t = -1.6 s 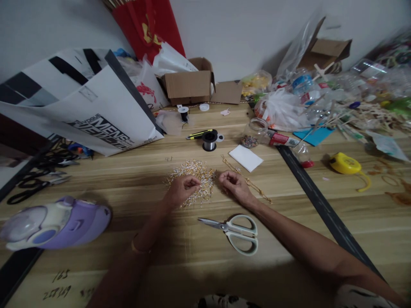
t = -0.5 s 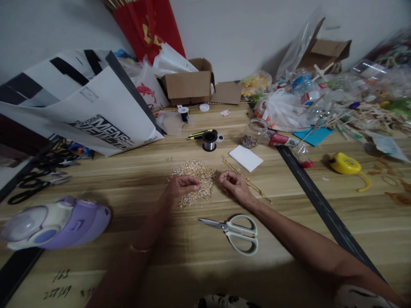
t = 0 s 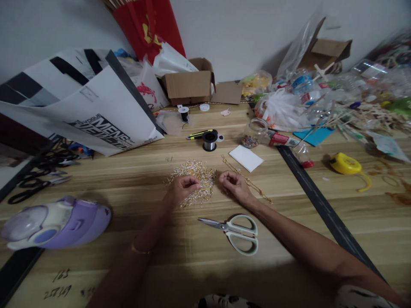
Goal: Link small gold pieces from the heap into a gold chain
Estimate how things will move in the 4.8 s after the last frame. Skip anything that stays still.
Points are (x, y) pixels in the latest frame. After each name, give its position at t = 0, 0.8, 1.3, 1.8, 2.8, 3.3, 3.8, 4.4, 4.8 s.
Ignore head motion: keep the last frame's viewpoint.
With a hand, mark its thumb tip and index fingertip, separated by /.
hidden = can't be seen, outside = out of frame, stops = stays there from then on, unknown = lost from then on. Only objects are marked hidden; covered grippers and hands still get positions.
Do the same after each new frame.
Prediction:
short gold chain section: (220, 178) (219, 178) (219, 179) (211, 188) stops
small gold link piece: hidden (197, 182) (203, 188) (209, 188) (210, 190) (210, 189) (209, 190) (209, 191) hidden
left hand: (202, 186)/(200, 188) (200, 184)/(197, 185) (205, 188)/(203, 188) (213, 192)/(210, 191) (213, 193)/(210, 189) (210, 193)/(210, 189) (209, 194)/(210, 194) (212, 194)/(208, 192) (210, 193)/(208, 191)
right hand: (220, 179)/(221, 183) (220, 180)/(221, 183) (219, 182)/(220, 185) (214, 191)/(213, 192) (213, 192)/(214, 195) stops

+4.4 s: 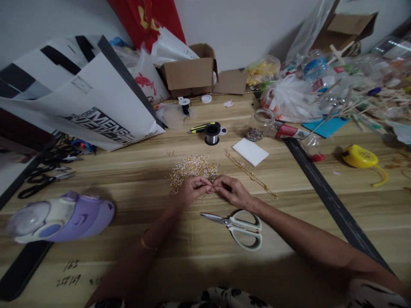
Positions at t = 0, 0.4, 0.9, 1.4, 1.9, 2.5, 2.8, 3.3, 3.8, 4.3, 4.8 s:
left hand: (214, 189)/(211, 188) (212, 188)/(210, 186) (213, 192)/(211, 191) (210, 192)/(212, 193) (211, 192)/(211, 193) (211, 189)/(210, 190) (211, 189)/(211, 189) (213, 187)/(210, 191) (215, 189)/(212, 192) (217, 190)/(213, 193) (216, 188)/(214, 196)

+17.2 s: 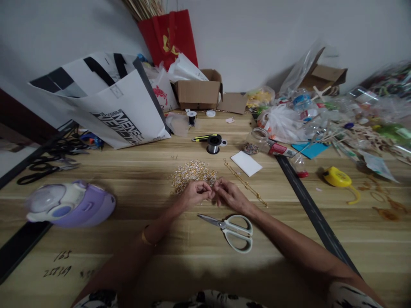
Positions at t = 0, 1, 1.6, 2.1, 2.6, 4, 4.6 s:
left hand: (215, 196)/(211, 194) (218, 194)/(214, 198) (214, 193)/(210, 195) (214, 193)/(210, 195) (212, 191)/(208, 193) (209, 186)/(207, 188) (213, 187)/(209, 189)
right hand: (215, 187)/(215, 191) (215, 188)/(214, 191) (223, 181)/(220, 181) (219, 193)/(214, 193) (215, 192)/(214, 193) (216, 189)/(215, 191) (217, 186)/(215, 187)

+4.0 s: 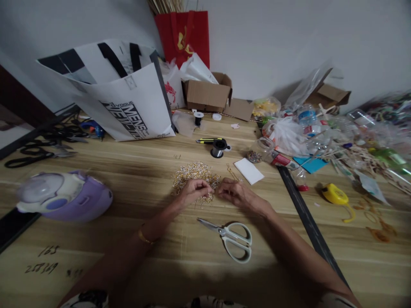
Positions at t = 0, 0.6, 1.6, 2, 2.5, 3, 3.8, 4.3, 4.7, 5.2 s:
left hand: (214, 190)/(211, 192) (218, 192)/(213, 194) (218, 197)/(214, 199) (218, 196)/(214, 198) (218, 193)/(215, 195) (214, 189)/(212, 189) (216, 190)/(213, 190) (220, 197)/(214, 196) stops
right hand: (221, 194)/(218, 197) (222, 191)/(220, 193) (225, 186)/(224, 189) (221, 197)/(214, 193) (220, 194)/(217, 197) (221, 193)/(219, 195) (218, 192)/(216, 192) (217, 191)/(215, 189) (217, 193)/(217, 196) (219, 191)/(218, 195)

